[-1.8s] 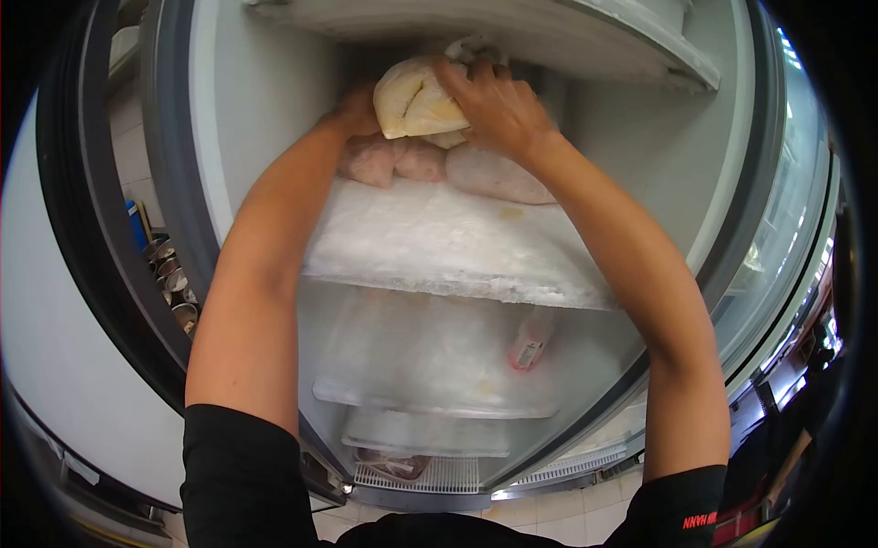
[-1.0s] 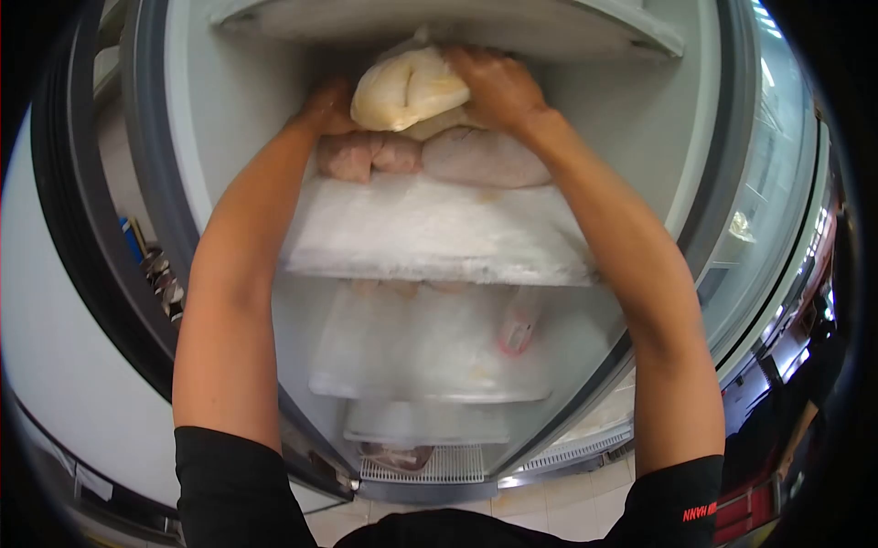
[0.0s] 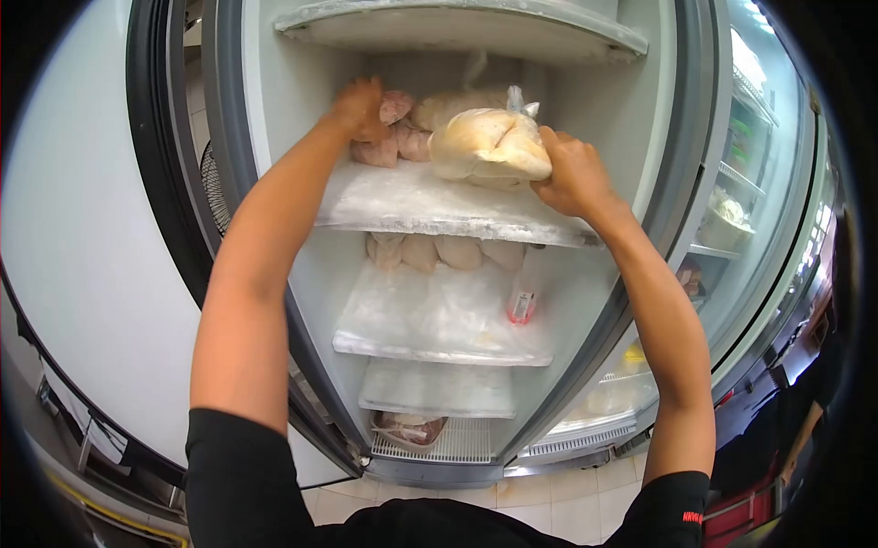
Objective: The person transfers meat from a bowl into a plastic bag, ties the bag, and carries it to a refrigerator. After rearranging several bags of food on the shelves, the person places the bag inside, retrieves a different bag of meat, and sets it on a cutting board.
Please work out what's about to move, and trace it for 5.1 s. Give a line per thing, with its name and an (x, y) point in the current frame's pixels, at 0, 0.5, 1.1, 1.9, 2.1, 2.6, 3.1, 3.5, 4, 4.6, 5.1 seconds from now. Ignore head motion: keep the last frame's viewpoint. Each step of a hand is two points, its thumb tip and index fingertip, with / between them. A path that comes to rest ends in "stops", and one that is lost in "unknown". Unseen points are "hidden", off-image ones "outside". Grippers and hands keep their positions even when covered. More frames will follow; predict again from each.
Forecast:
tied bag of pale yellow food: (490, 145) (479, 143) (482, 144) (402, 104) (403, 101) (409, 92) (415, 92) (408, 98) (387, 102) stops
small round bag of pink meat: (391, 107) (381, 167) (360, 167) (360, 167) (360, 167) (364, 172) (366, 167) (386, 169) (384, 174) (436, 163) (465, 82)
left hand: (382, 129)/(373, 91) (391, 180)/(371, 117) (484, 112)/(473, 128) (394, 127)/(395, 100) (383, 118)/(393, 96) (404, 130)/(422, 83) (401, 134)/(422, 85) (393, 136)/(406, 80) (390, 137)/(389, 163) (434, 135)/(451, 149) (459, 62)/(477, 72)
right hand: (539, 174)/(543, 148) (539, 166)/(538, 139) (523, 156)/(507, 121) (412, 84)/(412, 82) (427, 93)/(430, 91) (363, 201)/(366, 146) (363, 201)/(348, 157) (405, 199)/(378, 160) (394, 219)/(395, 140) (457, 184)/(445, 139) (495, 86)/(471, 64)

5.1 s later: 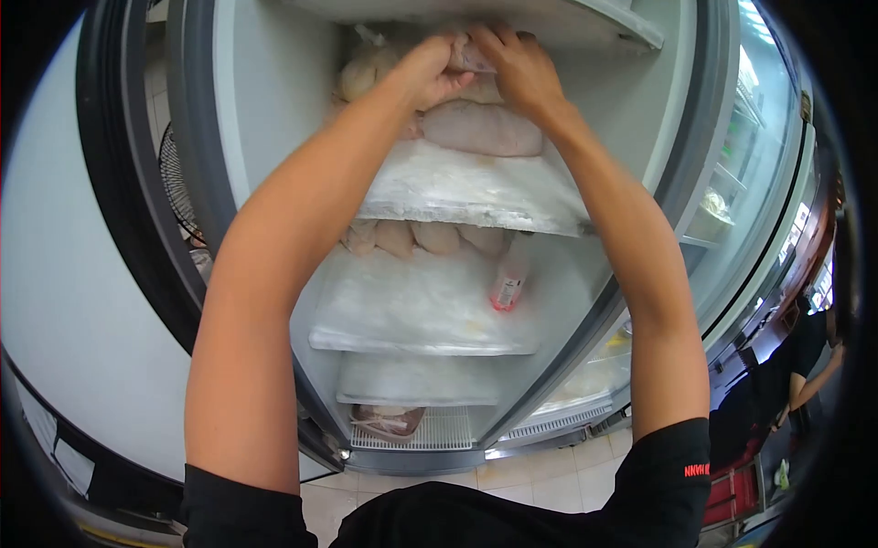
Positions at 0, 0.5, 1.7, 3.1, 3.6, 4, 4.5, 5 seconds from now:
small round bag of pink meat: (471, 53) (440, 51) hidden hidden hidden hidden hidden hidden
freezer door: (75, 247) (75, 247) (75, 247) (160, 407) (184, 476) outside hidden outside
left hand: (458, 34)/(475, 46) (425, 118)/(418, 130) (257, 547)/(262, 544) unknown
right hand: (497, 62)/(474, 36) (455, 69)/(451, 53) (443, 158)/(445, 128) (486, 327)/(483, 323) (439, 420)/(434, 417) (417, 468)/(423, 464) (448, 493)/(449, 492) (491, 513)/(475, 507)

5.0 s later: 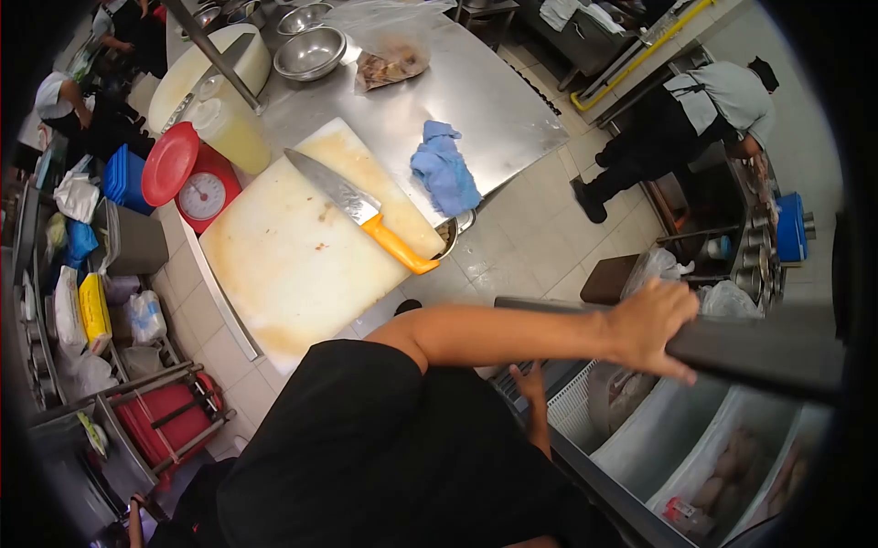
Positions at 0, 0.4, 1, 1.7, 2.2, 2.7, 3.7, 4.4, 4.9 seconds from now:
freezer door: (700, 342) (688, 404) (767, 438) (716, 292) (695, 261) stops
loose clear bag of browned meat: (388, 62) (388, 62) (372, 69) (384, 74) (152, 145) (173, 156) (169, 157) hidden hidden
left hand: (678, 380)/(685, 313) (613, 227)/(605, 169) (468, 20)/(505, 39) outside (98, 74)/(119, 102) (106, 127)/(123, 138) (124, 151)/(122, 143) unknown
right hand: (516, 368)/(526, 363) (528, 377)/(529, 381) (529, 350)/(531, 359) (546, 262)/(531, 292) (515, 258)/(512, 281) (515, 324)/(523, 331) (480, 307)/(487, 311) unknown

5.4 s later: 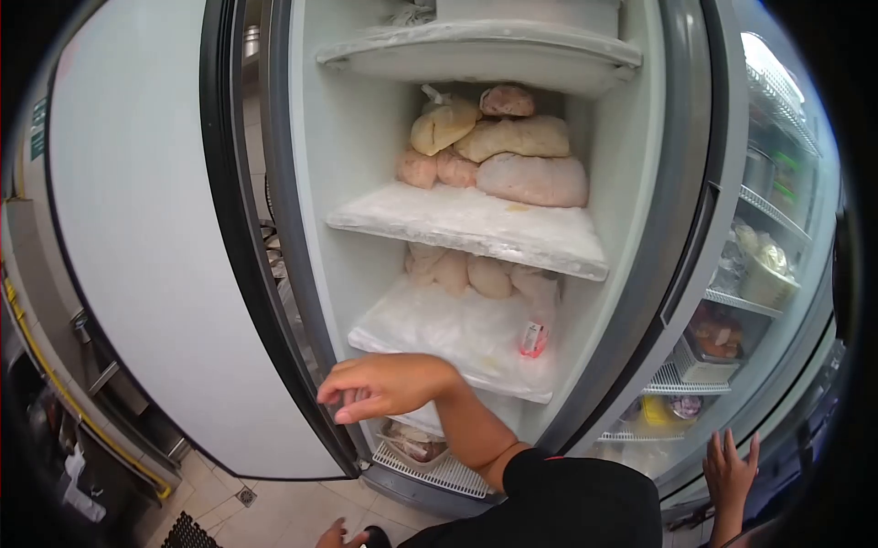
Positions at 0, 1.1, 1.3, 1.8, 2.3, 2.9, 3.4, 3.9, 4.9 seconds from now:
freezer door: (158, 247) (214, 197) (207, 239) (212, 320) (217, 346) (198, 291) stops

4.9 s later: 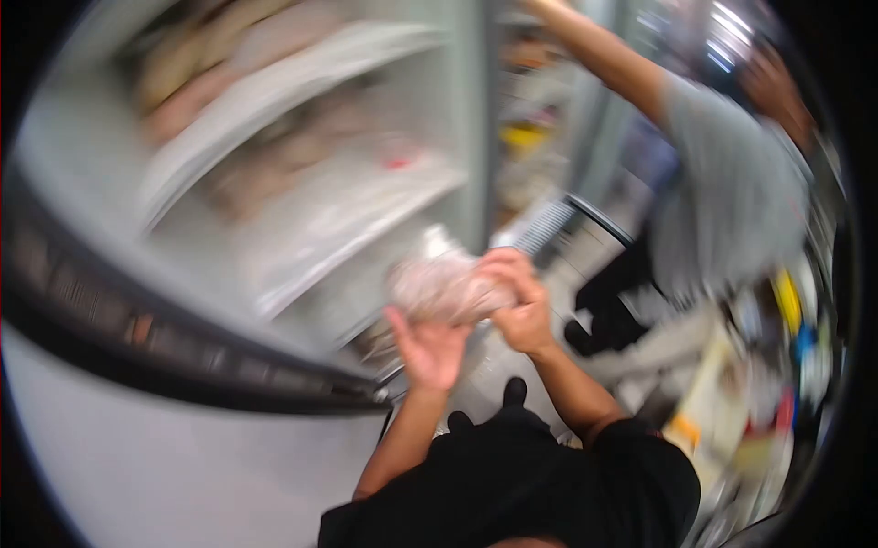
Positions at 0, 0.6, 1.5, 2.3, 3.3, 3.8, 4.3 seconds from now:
loose clear bag of browned meat: hidden (769, 396) (749, 372) (747, 373) (733, 382) stops
tied bag of raw meat pieces: (446, 288) (686, 378) (791, 417) (784, 415) stops
left hand: (394, 317)/(423, 278) (675, 374)/(681, 349) (725, 391)/(730, 400) (719, 396)/(742, 392) (721, 386)/(743, 358) (666, 374)/(680, 359) (650, 363)/(653, 355)
right hand: (483, 305)/(479, 271) (685, 403)/(704, 364) (805, 405)/(804, 414) (790, 400)/(799, 423) (793, 394)/(804, 414) (794, 394)/(804, 413) (789, 401)/(799, 421)

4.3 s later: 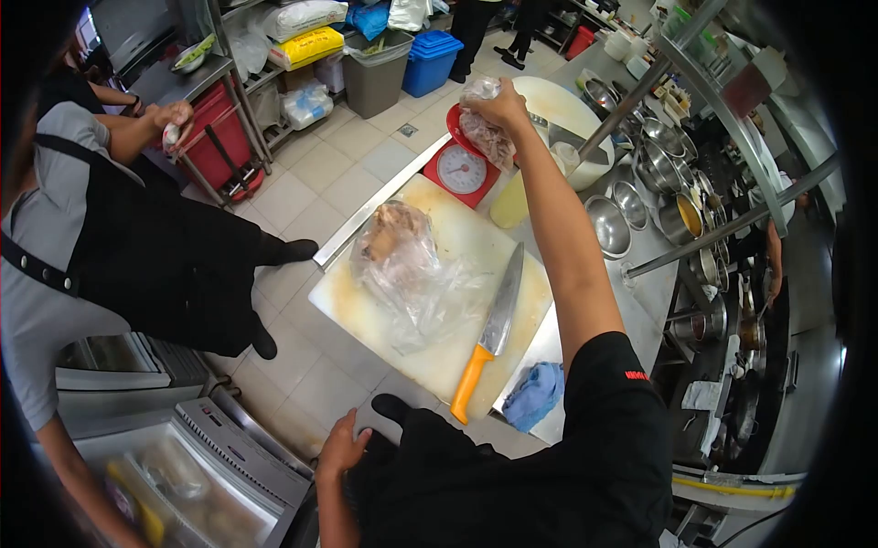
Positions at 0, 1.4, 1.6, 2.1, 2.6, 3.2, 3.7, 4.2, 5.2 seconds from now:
tied bag of raw meat pieces: (486, 127) (485, 121) (486, 122) (486, 121) (485, 122) (488, 122) (482, 117) (489, 112) outside
left hand: (370, 432)/(355, 410) (282, 383)/(276, 369) (293, 416)/(282, 403) (311, 450)/(297, 438) (292, 439)/(279, 424) (279, 415)/(269, 401) (281, 434)/(268, 422) (324, 485)/(310, 476) outside
right hand: (466, 110)/(503, 82) (460, 107)/(514, 90) (461, 104)/(510, 88) (464, 117)/(514, 97) (460, 109)/(515, 95) (464, 106)/(516, 96) (458, 113)/(512, 96) (300, 100)/(326, 79) outside

